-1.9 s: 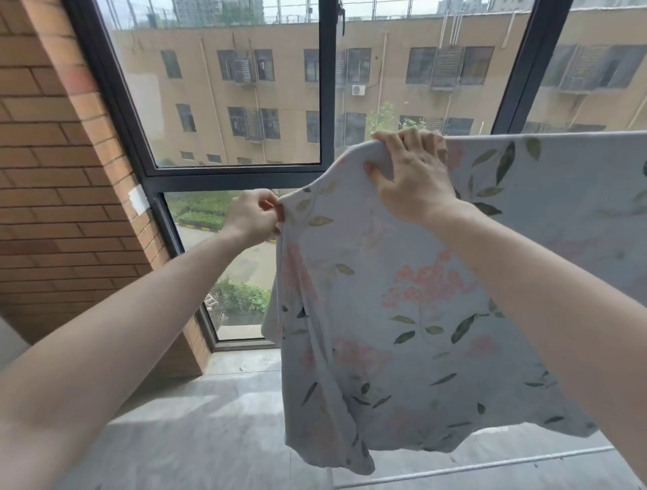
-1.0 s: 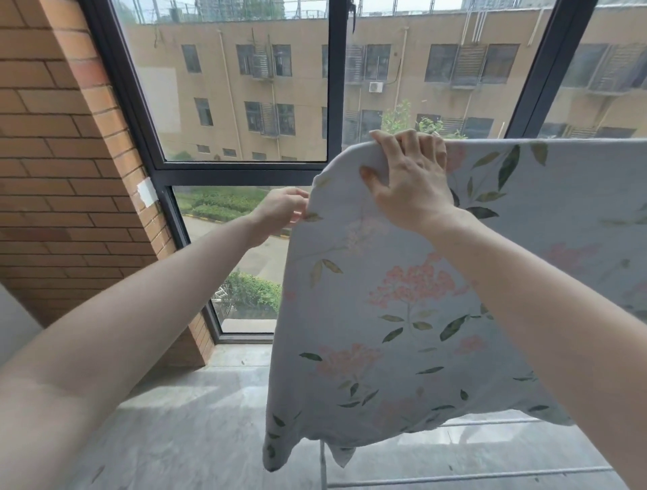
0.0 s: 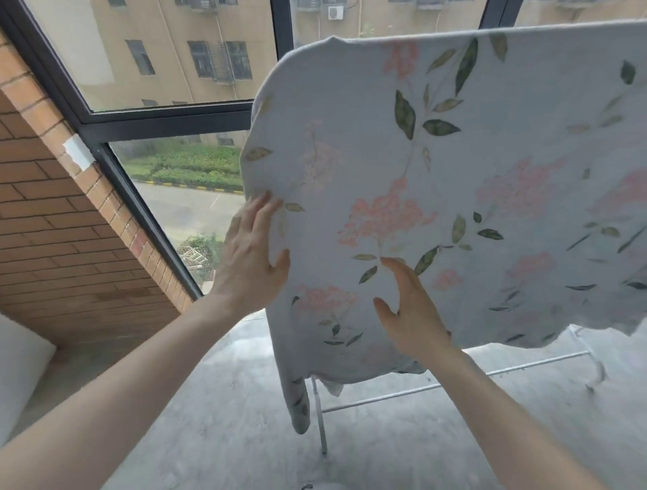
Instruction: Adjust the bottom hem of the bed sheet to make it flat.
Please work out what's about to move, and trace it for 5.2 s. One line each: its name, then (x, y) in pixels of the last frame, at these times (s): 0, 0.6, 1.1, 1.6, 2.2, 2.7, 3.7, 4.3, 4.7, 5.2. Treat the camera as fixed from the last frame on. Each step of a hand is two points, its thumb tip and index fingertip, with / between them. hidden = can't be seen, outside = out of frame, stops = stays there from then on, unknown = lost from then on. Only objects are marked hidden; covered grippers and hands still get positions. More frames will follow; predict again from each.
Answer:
floral bed sheet: (435, 202) (430, 204) (430, 204) (430, 204) (430, 204) outside outside outside outside outside
left hand: (283, 252)/(276, 204) (351, 315)/(363, 299) (514, 290)/(526, 270) outside outside outside outside outside outside outside
right hand: (376, 294)/(381, 256) (422, 363)/(427, 329) (589, 353)/(590, 320) outside outside outside outside outside outside outside

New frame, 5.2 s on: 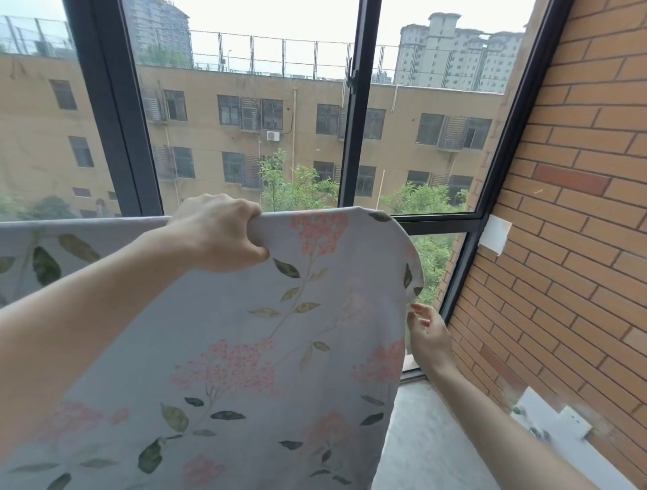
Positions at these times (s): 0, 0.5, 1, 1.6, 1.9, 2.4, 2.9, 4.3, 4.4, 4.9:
floral bed sheet: (222, 349) (217, 355) (211, 360) (206, 372) (205, 377) (184, 404) (54, 471) outside stops
left hand: (266, 244)/(256, 230) (267, 244)/(253, 235) (271, 243)/(260, 232) (269, 246)/(260, 234) (274, 246)/(267, 234) (256, 273)/(259, 216) (54, 325)/(41, 228) unknown
right hand: (408, 310)/(408, 305) (402, 318)/(401, 322) (400, 315)/(396, 316) (391, 353)/(386, 355) (406, 357)/(400, 359) (358, 382)/(377, 358) (257, 321)/(273, 277) outside outside unknown

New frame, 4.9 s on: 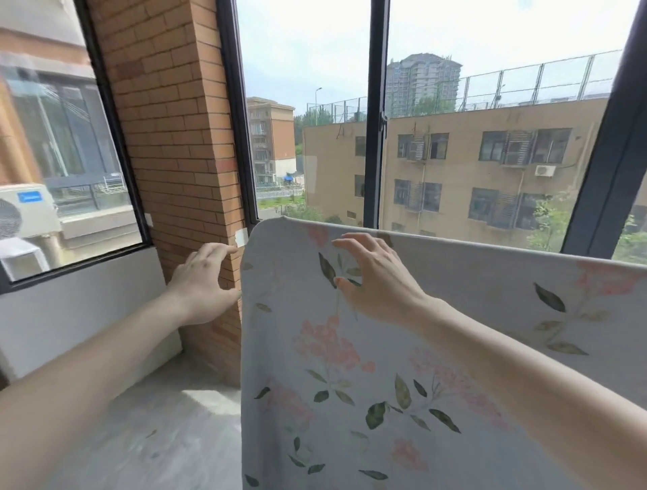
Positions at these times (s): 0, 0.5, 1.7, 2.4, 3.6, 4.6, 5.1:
floral bed sheet: (425, 369) (377, 322) (343, 348) (330, 359) (333, 355) (339, 364) (358, 394)
left hand: (237, 289)/(236, 251) (253, 222)/(260, 222) (268, 223)/(267, 228) (240, 275)/(243, 278) (255, 262)/(260, 266) (242, 308)/(244, 311) (233, 306)/(237, 312)
right hand: (339, 276)/(334, 240) (304, 235)/(303, 217) (296, 218)/(313, 235) (267, 234)/(280, 214) (268, 237)/(281, 216) (265, 285)/(274, 251) (264, 296)/(268, 271)

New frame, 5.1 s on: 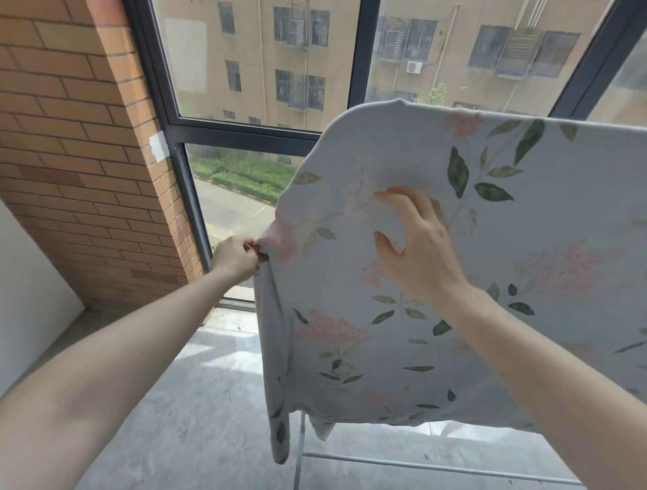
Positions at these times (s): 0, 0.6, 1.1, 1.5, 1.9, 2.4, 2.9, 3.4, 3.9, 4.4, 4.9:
floral bed sheet: (445, 313) (454, 273) (453, 277) (449, 282) (450, 285) (468, 290) (503, 292) (519, 287) (542, 301) (567, 302) (636, 293)
left hand: (251, 250)/(261, 257) (309, 250)/(319, 249) (308, 244)/(316, 253) (291, 207)/(299, 200) (313, 196)/(329, 181) (341, 157)/(342, 101) (380, 143)/(387, 123) (456, 146)/(468, 111) (560, 169)/(562, 132) outside outside
right hand: (381, 234)/(380, 196) (395, 128)/(403, 94) (393, 129)/(402, 91) (393, 131)/(402, 92) (393, 135)/(404, 96) (401, 136)/(407, 92) (485, 142)/(489, 109) (546, 157)/(559, 112) outside outside outside

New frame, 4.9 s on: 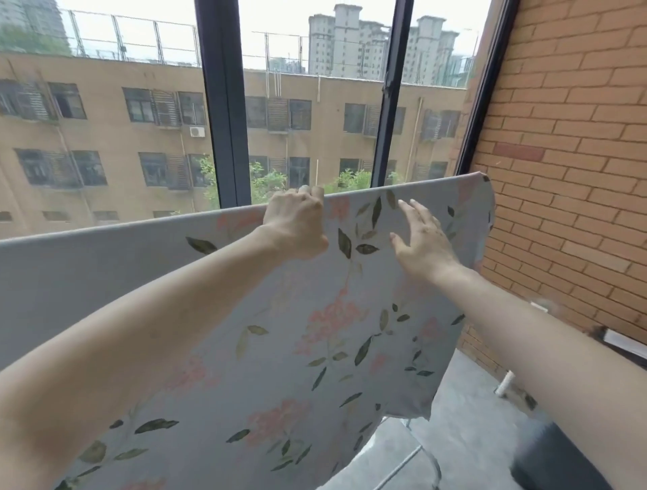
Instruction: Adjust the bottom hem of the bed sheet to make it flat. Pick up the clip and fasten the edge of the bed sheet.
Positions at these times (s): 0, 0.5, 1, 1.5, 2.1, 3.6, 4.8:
floral bed sheet: (283, 333) (324, 302) (359, 289) (353, 296) (324, 321) (532, 334) (532, 334)
left hand: (319, 231)/(315, 203) (361, 207)/(355, 194) (382, 196)/(361, 196) (379, 197)/(360, 200) (371, 262)/(362, 227) outside outside
right hand: (392, 233)/(402, 201) (416, 191)/(417, 179) (464, 171)/(458, 182) (460, 174)/(453, 179) (404, 249)/(402, 225) outside outside

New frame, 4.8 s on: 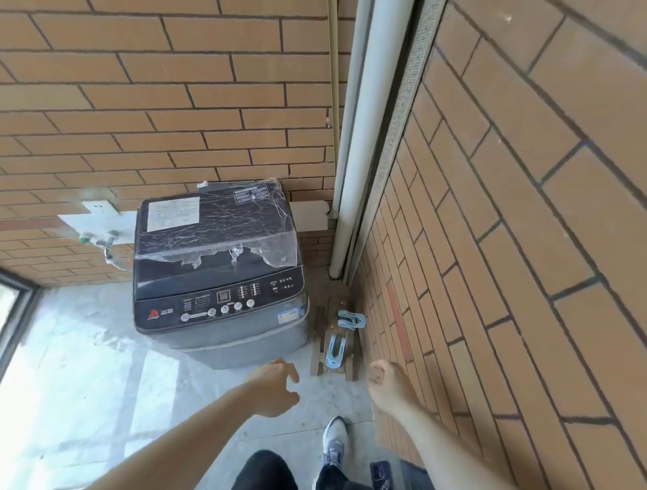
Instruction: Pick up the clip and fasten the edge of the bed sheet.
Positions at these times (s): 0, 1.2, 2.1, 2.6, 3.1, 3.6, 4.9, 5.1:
large blue plastic clip: (336, 351) (336, 351) (299, 349) (214, 336) (46, 450) outside hidden hidden
large blue plastic clip: (351, 320) (351, 320) (340, 320) (278, 284) (91, 359) outside hidden hidden
left hand: (298, 391)/(299, 377) (318, 369)/(331, 358) (305, 351)/(297, 336) (224, 341)/(190, 303) (50, 483)/outside unknown
right hand: (368, 381)/(369, 365) (353, 332)/(346, 327) (325, 340)/(340, 319) (282, 296)/(280, 272) (119, 347)/(75, 331) outside unknown

